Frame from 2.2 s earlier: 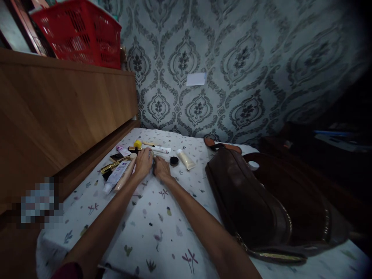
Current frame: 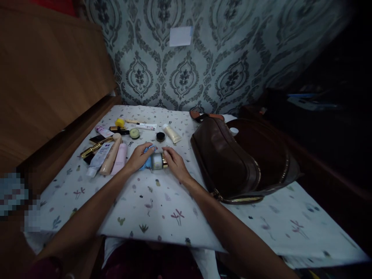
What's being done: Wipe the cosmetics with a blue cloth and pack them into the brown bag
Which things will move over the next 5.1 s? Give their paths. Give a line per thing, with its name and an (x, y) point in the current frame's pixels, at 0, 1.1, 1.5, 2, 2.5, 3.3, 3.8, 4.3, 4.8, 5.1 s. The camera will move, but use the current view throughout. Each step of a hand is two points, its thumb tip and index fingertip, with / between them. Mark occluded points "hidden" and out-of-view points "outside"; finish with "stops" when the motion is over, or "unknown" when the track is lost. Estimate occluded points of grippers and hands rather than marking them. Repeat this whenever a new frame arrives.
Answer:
blue cloth: (148, 160) (156, 181) (152, 195) (153, 195) (157, 194) (153, 198) (154, 197) (150, 197) (152, 191) (152, 187)
frosted jar with gold lid: (158, 161) (164, 184) (166, 185) (166, 193) (168, 202) (170, 193) (170, 195) (168, 183) (170, 177) (169, 176)
left hand: (155, 147)/(157, 151) (157, 180)/(166, 170) (162, 183)/(162, 178) (167, 207)/(161, 186) (168, 220)/(162, 191) (148, 210)/(163, 184) (157, 210)/(165, 180) (161, 191)/(164, 175) (163, 187)/(164, 173) (164, 190)/(164, 171)
right hand: (164, 152)/(160, 150) (166, 183)/(164, 170) (167, 197)/(166, 178) (170, 202)/(164, 180) (171, 220)/(167, 193) (172, 206)/(171, 182) (171, 209)/(172, 184) (166, 195)/(175, 166) (166, 188)/(176, 173) (165, 185)/(171, 168)

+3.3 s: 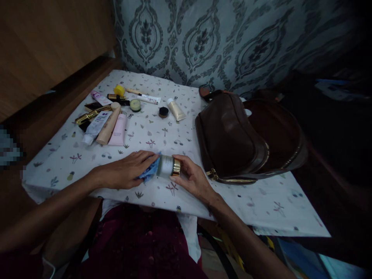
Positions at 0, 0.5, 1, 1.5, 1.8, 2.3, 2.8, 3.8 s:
blue cloth: (151, 169) (152, 169) (148, 168) (150, 163) (151, 159) (160, 166) (162, 167) (159, 172)
frosted jar with gold lid: (169, 167) (169, 168) (168, 157) (171, 152) (170, 150) (171, 140) (172, 145) (171, 146)
left hand: (145, 179)/(162, 157) (154, 180)/(165, 154) (160, 164)/(164, 149) (162, 160)/(164, 147) (163, 163)/(164, 145) (174, 153)/(173, 132) (177, 155)/(174, 136) (178, 156)/(173, 137)
right hand: (169, 178)/(171, 157) (168, 180)/(171, 159) (164, 168)/(176, 141) (165, 161)/(177, 148) (164, 159)/(173, 143) (179, 131)/(174, 138) (179, 132)/(174, 142) (175, 135)/(174, 143)

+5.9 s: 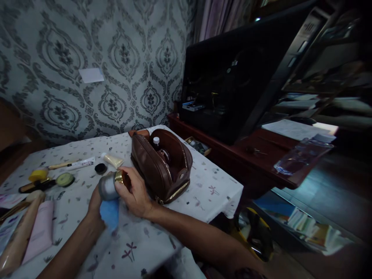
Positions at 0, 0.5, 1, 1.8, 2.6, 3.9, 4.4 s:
blue cloth: (109, 213) (125, 208) (143, 201) (147, 195) (147, 195) (145, 191) (143, 188)
frosted jar with gold lid: (113, 185) (133, 169) (172, 142) (152, 142) (148, 157) (145, 141) (147, 141)
brown leather bag: (161, 164) (161, 164) (159, 170) (155, 172) (156, 172) (158, 171) (159, 171)
left hand: (111, 176)/(115, 175) (145, 173)/(148, 168) (144, 177)/(155, 167) (144, 181)/(152, 167) stops
right hand: (116, 184)/(117, 171) (143, 170)/(139, 151) (183, 133)/(175, 134) (153, 142)/(155, 135) (148, 165)/(147, 160) (148, 141)/(145, 137) (152, 147)/(149, 142)

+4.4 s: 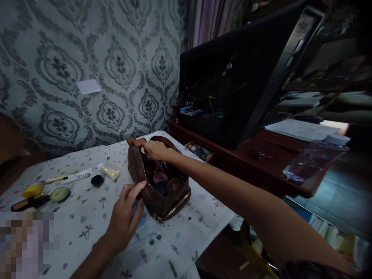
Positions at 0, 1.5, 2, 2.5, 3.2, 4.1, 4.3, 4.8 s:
blue cloth: (135, 205) (138, 217) (137, 216) (138, 214) (136, 206) (140, 213) stops
dark blue round jar: (160, 188) (160, 188) (160, 188) hidden hidden (152, 162) (150, 159) (150, 160)

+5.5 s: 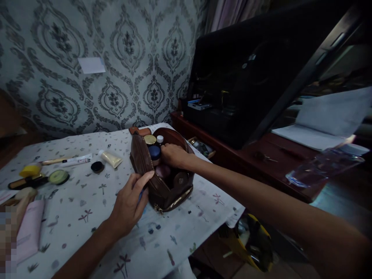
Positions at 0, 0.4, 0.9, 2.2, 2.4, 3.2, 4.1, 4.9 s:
blue cloth: (141, 198) hidden hidden (64, 186) (47, 187) (50, 189) (76, 194) (79, 205)
small jar with yellow lid: (31, 170) (31, 170) (31, 170) (31, 170) (37, 169) (60, 164) (85, 180) (94, 193)
left hand: (145, 188)/(154, 171) (145, 188)/(153, 171) (145, 189)/(153, 171) (53, 163)/(55, 158) (39, 164)/(30, 162) (63, 168)/(64, 159) (82, 170)/(85, 175) (84, 183)/(90, 190)

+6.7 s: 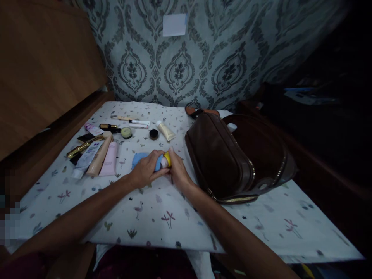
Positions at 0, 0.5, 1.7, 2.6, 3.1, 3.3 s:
blue cloth: (140, 160) (142, 163) (162, 164) (151, 171) (147, 177) (163, 181)
small jar with yellow lid: (166, 160) (164, 161) (175, 155) (161, 159) (160, 162) (183, 159)
left hand: (166, 167)/(164, 154) (165, 161)/(162, 157) (163, 168)/(163, 159) (158, 148)/(160, 155) (159, 151)/(163, 154) (175, 156)/(175, 153)

